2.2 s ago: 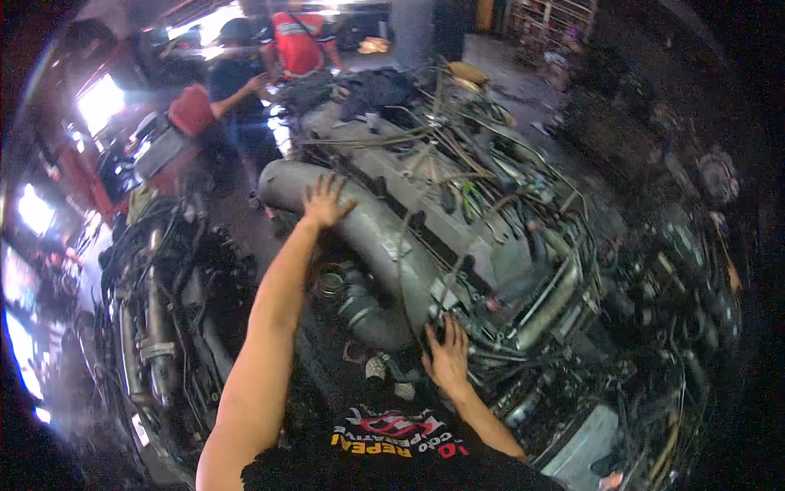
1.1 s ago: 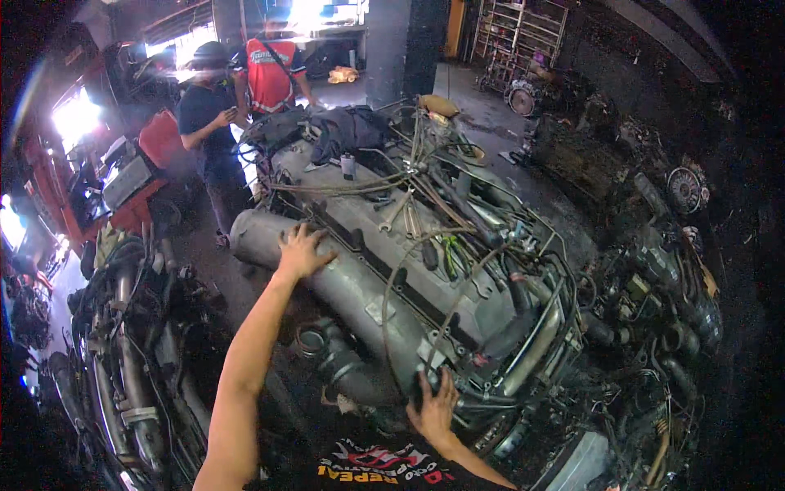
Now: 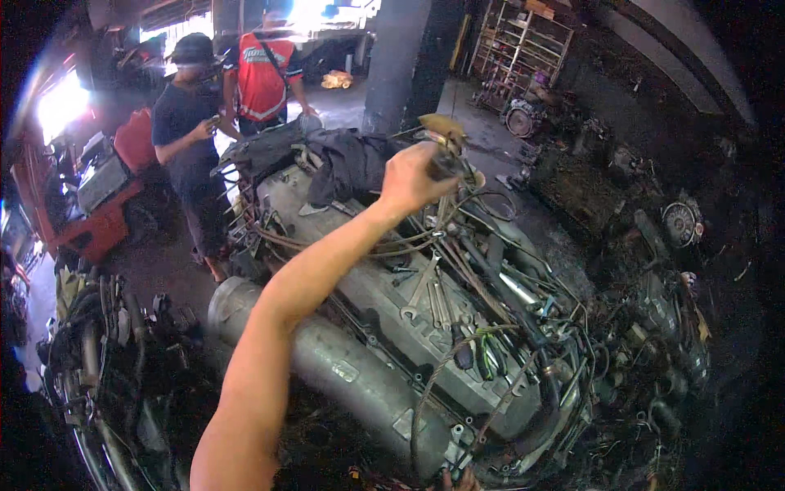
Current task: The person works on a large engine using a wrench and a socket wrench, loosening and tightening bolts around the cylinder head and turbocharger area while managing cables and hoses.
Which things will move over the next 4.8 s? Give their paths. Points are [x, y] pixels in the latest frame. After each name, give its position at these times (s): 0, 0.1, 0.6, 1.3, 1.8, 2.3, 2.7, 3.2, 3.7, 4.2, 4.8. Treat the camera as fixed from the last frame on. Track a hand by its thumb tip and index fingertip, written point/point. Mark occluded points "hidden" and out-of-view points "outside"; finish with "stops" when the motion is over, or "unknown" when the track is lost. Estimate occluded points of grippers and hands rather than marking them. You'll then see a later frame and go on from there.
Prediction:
small box-shaped vape device: [444, 168] [498, 199] [529, 393] [376, 218] [352, 190] [352, 215] [348, 218] [355, 223] [486, 244] [361, 401] hidden
left hand: [458, 178]/[440, 154] [508, 216]/[496, 174] [528, 470]/[547, 461] [484, 462]/[506, 435] [366, 195]/[348, 184] [363, 223]/[344, 209] [351, 228]/[336, 197] [356, 218]/[351, 200] [487, 255]/[507, 225] outside/[418, 434] [174, 476]/[339, 485]

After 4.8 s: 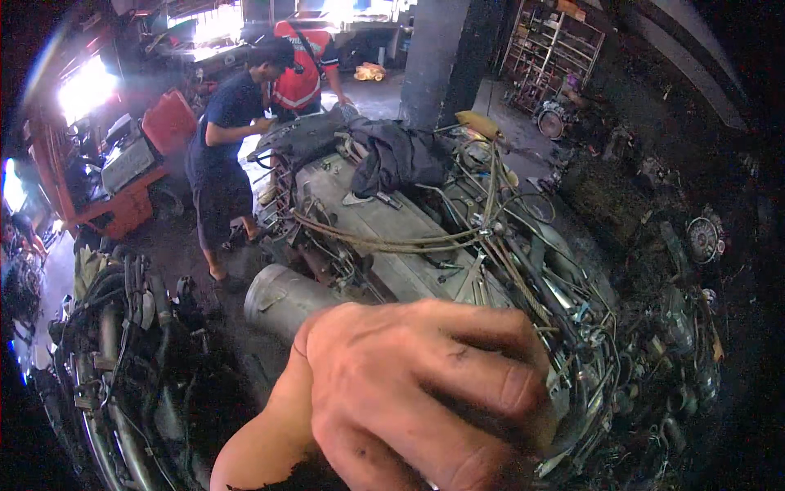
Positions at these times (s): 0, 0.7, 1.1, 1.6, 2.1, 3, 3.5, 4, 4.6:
small box-shaped vape device: hidden hidden hidden [535, 242] [422, 213] stops
left hand: outside outside/[422, 467] outside/[452, 459] [508, 252]/[528, 212] [425, 205]/[424, 190] [417, 206]/[414, 192] [415, 204]/[412, 189] [418, 207]/[414, 191] [391, 217]/[380, 183]

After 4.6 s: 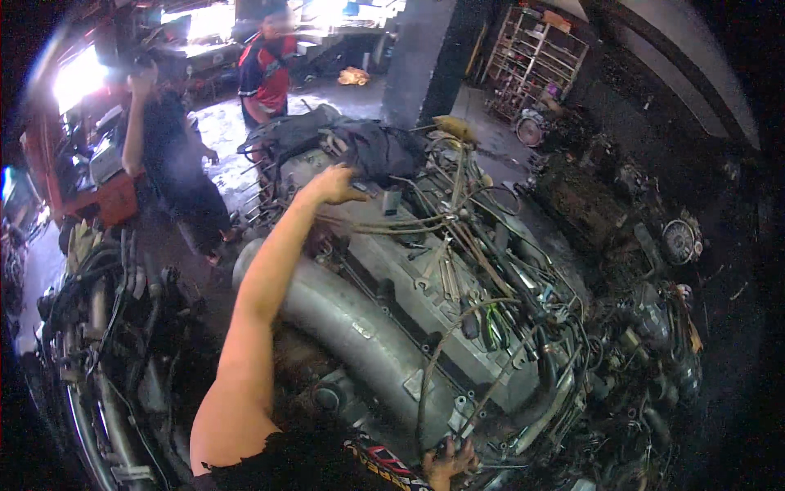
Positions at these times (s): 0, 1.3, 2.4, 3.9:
left hand: [366, 200]/[358, 172] [274, 224]/[268, 218] [265, 213]/[265, 209] [292, 229]/[274, 225]
right hand: [432, 450]/[448, 436] [432, 450]/[448, 434] [479, 446]/[489, 439] [479, 441]/[496, 435]

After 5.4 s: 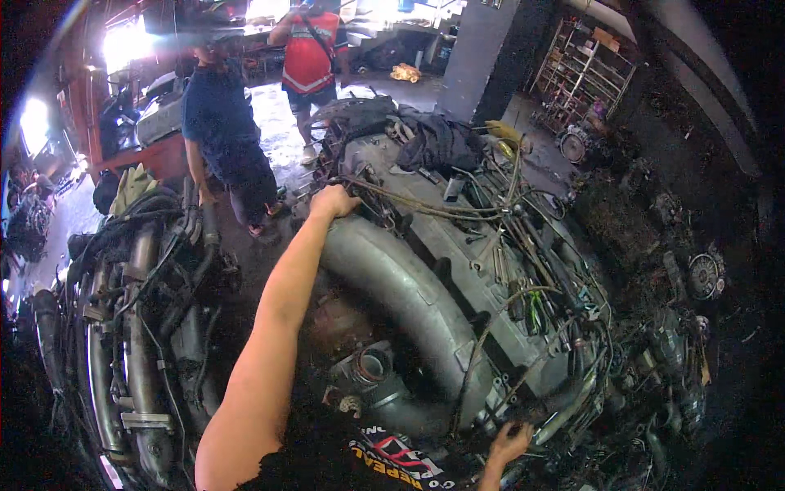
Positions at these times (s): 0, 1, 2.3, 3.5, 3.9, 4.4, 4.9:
left hand: [360, 201]/[341, 200] [350, 201]/[333, 198] [338, 191]/[328, 188] [480, 430]/[480, 430] [484, 418]/[488, 420] stops
right hand: [512, 423]/[527, 423] [508, 425]/[520, 424] [515, 428]/[521, 427] [501, 456]/[511, 444] [499, 450]/[501, 440] [496, 461]/[499, 451] [497, 450]/[504, 435]

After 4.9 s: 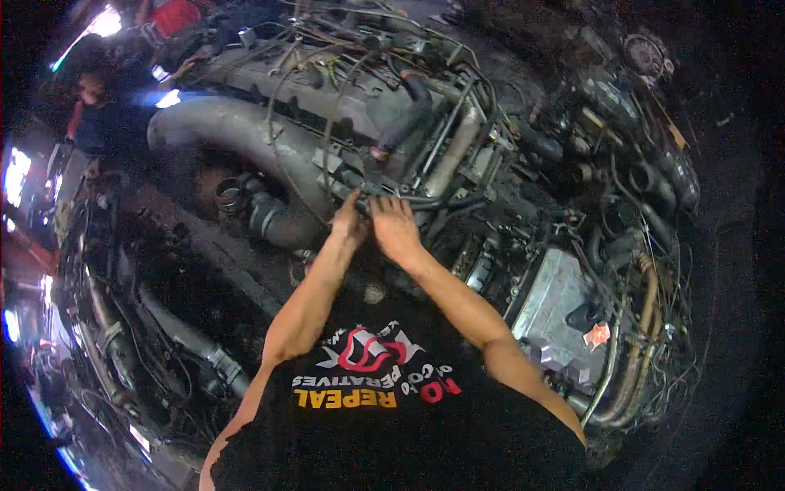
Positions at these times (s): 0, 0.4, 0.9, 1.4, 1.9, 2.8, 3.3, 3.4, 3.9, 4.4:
silver combination wrench: [294, 60] [294, 60] [294, 60] [294, 60] [296, 61] [321, 83] [487, 201] [482, 204] [483, 201] [489, 202]
left hand: [356, 190]/[366, 192] [360, 197]/[367, 205] [274, 113]/[277, 110] [291, 55]/[291, 53] [304, 67]/[299, 54] [310, 89]/[321, 74] [465, 184]/[475, 173] [460, 191]/[468, 183] [464, 195]/[474, 183] [473, 192]/[476, 185]
right hand: [380, 220]/[376, 200] [367, 210]/[369, 196] [376, 185]/[377, 172] [394, 187]/[398, 174] [397, 190]/[401, 177] [395, 164]/[410, 153] [497, 217]/[490, 214] [497, 223]/[492, 220] [494, 214]/[490, 213] [492, 216]/[493, 209]

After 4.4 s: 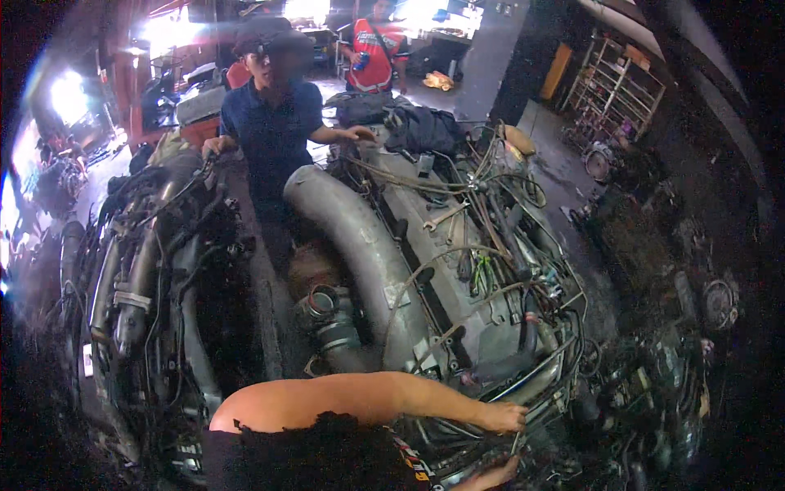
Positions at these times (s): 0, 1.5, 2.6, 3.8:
silver combination wrench: [516, 444] [524, 443] [527, 422] [523, 413]
left hand: [510, 431]/[517, 427] [494, 442]/[523, 425] stops
right hand: [511, 454]/[515, 447] [561, 450]/[561, 453] [549, 398]/[565, 417] [539, 398]/[539, 402]

